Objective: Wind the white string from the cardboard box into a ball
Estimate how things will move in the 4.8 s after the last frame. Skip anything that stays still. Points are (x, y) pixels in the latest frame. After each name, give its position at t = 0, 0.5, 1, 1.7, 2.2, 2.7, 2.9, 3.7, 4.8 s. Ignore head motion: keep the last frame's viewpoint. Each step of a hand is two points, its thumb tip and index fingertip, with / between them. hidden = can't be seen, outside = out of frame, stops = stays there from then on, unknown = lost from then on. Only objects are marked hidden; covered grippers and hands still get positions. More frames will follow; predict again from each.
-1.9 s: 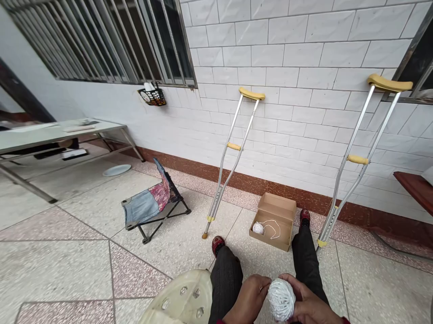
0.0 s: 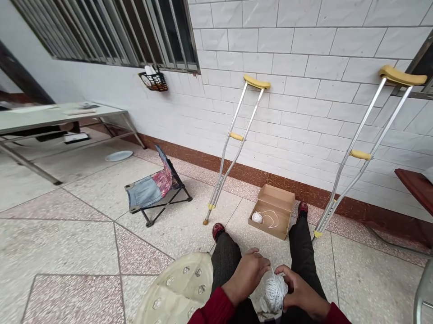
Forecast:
ball of white string: (275, 292) (292, 240) (281, 287) (289, 259) (284, 267) (285, 258) (280, 280) (286, 262) (274, 291)
left hand: (269, 265)/(266, 275) (277, 287)/(275, 305) (274, 263)/(272, 273) (273, 288)/(271, 298) (276, 274)/(275, 286) unknown
right hand: (283, 306)/(275, 276) (293, 247)/(291, 232) (289, 307)/(280, 278) (292, 272)/(289, 253) (289, 285)/(286, 260) (286, 270)/(285, 251) (284, 297)/(281, 271) (284, 273)/(284, 256) (280, 314)/(273, 283)

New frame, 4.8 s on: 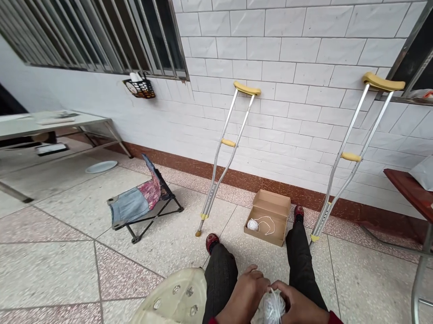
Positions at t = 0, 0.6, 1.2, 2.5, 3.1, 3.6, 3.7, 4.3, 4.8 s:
ball of white string: (273, 306) (287, 255) (272, 308) (285, 264) (307, 243) (280, 274) (282, 269) (273, 305) (282, 274)
left hand: (269, 284)/(267, 297) (278, 307)/outside (266, 280)/(265, 290) (276, 271)/(280, 245) (269, 300)/(267, 319) (286, 286)/(290, 291) (285, 292)/(288, 308) (267, 284)/(268, 295) (274, 294)/(271, 313)
right hand: outside/(271, 297) (290, 264)/(285, 247) outside/(271, 294) (289, 272)/(281, 252) (314, 245)/(306, 238) (284, 287)/(276, 256) (285, 281)/(279, 252) (275, 321)/(270, 290) (283, 281)/(280, 265)

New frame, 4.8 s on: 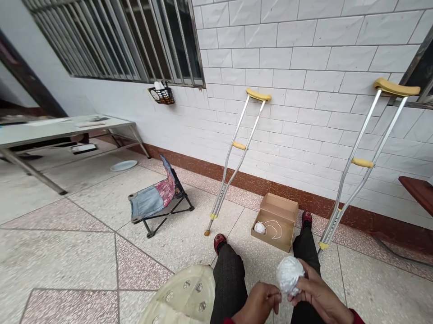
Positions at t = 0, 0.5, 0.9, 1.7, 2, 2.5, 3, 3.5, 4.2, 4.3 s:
ball of white string: (290, 274) (277, 310) (294, 259) (286, 304) (291, 268) (286, 243) (279, 257) (284, 251) (282, 281) (283, 277)
white string end and small coil: hidden hidden hidden hidden hidden hidden hidden hidden (300, 259) (302, 277)
left hand: (281, 295)/(278, 314) (274, 283)/(272, 292) (285, 306)/outside (282, 288)/(281, 309) (278, 285)/(279, 306) (274, 251)/(277, 246) (276, 250)/(278, 243) (268, 246)/(270, 238) (285, 281)/(282, 278) (284, 273)/(283, 277)
right hand: (291, 281)/(287, 266) outside/(277, 298) (295, 268)/(292, 257) outside/(281, 281) (295, 272)/(289, 253) (283, 254)/(284, 231) (283, 273)/(273, 242) (286, 266)/(282, 243) (299, 273)/(299, 260) (302, 268)/(301, 267)

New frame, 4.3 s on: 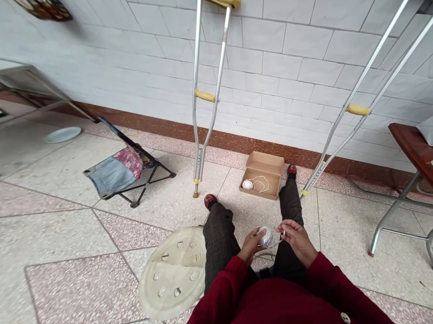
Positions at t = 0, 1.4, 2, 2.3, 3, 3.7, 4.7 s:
ball of white string: (265, 237) (275, 201) stops
white string end and small coil: (283, 234) (260, 222) (267, 230) (269, 218) (270, 205) (261, 238) (263, 254)
left hand: (266, 229)/(265, 230) (262, 219)/(265, 224) (248, 221)/(245, 234) (244, 204)/(243, 214) (261, 233)/(259, 244) (257, 233)/(256, 244) (258, 234)/(256, 247)
right hand: (283, 227)/(282, 225) (266, 240)/(260, 238) (280, 246)/(276, 251) (280, 236)/(275, 237) (274, 206)/(268, 199) (266, 243)/(261, 248) (267, 282)/(257, 261)

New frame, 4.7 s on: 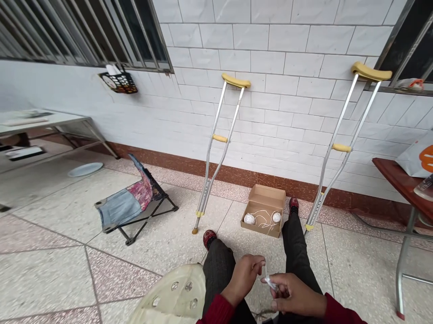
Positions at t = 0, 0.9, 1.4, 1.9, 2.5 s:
white string end and small coil: (269, 282) (269, 279) (271, 251) (276, 246) (273, 262)
left hand: (264, 260)/(262, 276) (261, 261)/(258, 276) (268, 286)/(265, 300) (274, 287)/(270, 304) (268, 279)/(268, 293)
right hand: (274, 311)/(264, 289) (275, 323)/(261, 280) (275, 287)/(267, 249) (280, 285)/(272, 244) (279, 307)/(266, 274)

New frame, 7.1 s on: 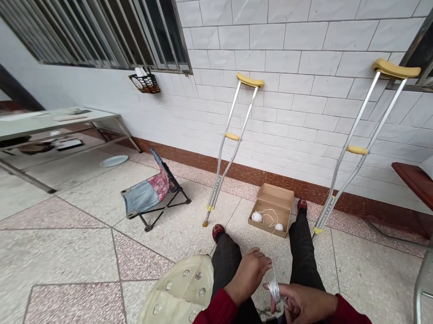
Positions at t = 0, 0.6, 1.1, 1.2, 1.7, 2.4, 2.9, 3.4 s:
white string end and small coil: (275, 290) (274, 291) (281, 271) (277, 290) (279, 284) (280, 272) (279, 291) (281, 291)
left hand: (270, 264)/(268, 274) (269, 264)/(267, 274) (275, 277)/(273, 287) (273, 268)/(271, 280) (273, 271)/(270, 281) (276, 269)/(272, 287) (276, 267)/(270, 282) (273, 270)/(271, 279)
right hand: outside/(270, 304) outside/(268, 301) (288, 311)/(276, 281) outside/(273, 300) outside/(274, 290) outside/(275, 294) outside/(273, 303) (289, 323)/(275, 296)

